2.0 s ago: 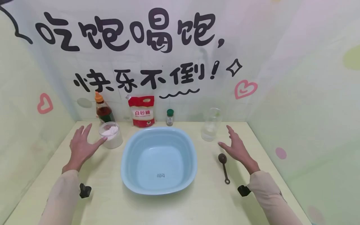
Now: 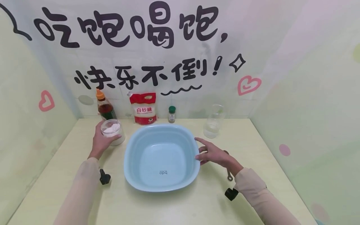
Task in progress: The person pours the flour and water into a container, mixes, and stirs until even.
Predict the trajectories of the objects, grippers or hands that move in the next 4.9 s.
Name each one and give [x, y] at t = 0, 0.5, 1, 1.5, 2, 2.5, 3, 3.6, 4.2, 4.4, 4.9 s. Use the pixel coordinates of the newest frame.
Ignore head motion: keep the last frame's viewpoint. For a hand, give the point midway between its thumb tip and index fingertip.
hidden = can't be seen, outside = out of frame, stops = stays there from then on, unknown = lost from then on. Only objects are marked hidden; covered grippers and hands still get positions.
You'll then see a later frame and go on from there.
clear plastic flour jar: [113, 132] [113, 132] [113, 132] [113, 132] [115, 132] [113, 127] [118, 122] [135, 125] [147, 130] [149, 130] [151, 132]
left hand: [111, 127] [111, 127] [111, 127] [111, 126] [113, 126] [113, 122] [119, 120] [136, 126] [149, 132] [152, 134] [156, 137]

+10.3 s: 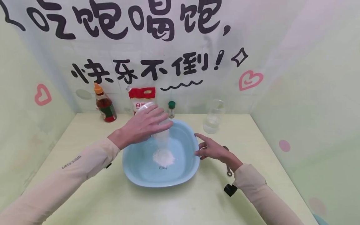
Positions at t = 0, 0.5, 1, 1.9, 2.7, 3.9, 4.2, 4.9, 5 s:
clear plastic flour jar: [152, 120] [151, 119] [153, 122] [127, 116] [114, 116] [113, 125] stops
left hand: [163, 129] [162, 127] [158, 125] [126, 108] [111, 109] [112, 119] [111, 120] [106, 119] [107, 120]

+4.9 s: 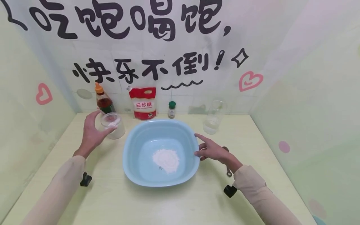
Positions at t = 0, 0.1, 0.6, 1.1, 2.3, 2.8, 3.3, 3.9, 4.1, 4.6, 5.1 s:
left hand: [107, 118] [107, 119] [125, 135] [129, 144] stops
right hand: [195, 144] [195, 144] [195, 144] [196, 144] [225, 113] [221, 113] [218, 113] [218, 110] [218, 110] [219, 108] [214, 106]

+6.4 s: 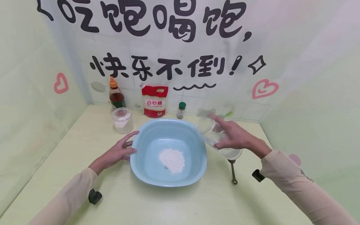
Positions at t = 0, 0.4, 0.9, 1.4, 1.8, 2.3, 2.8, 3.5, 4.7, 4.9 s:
tall clear water cup: [219, 137] [216, 142] [213, 143] [211, 144] [210, 144] [209, 143] [205, 142] [206, 141] [210, 145] [210, 145]
right hand: [212, 131] [208, 137] [203, 141] [200, 141] [200, 141] [197, 140] [194, 139] [196, 139] [200, 143] [199, 142]

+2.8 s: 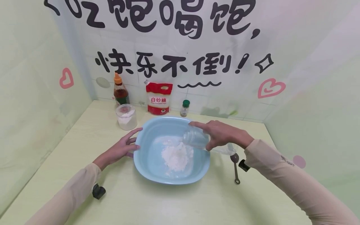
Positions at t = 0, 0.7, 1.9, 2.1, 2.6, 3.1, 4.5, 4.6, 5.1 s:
tall clear water cup: [209, 141] [211, 140] [214, 144] [214, 144] [213, 143] [212, 143] [221, 126] [222, 124] [230, 118]
right hand: [198, 138] [200, 138] [204, 141] [203, 141] [202, 140] [200, 140] [220, 115] [222, 114] [233, 108]

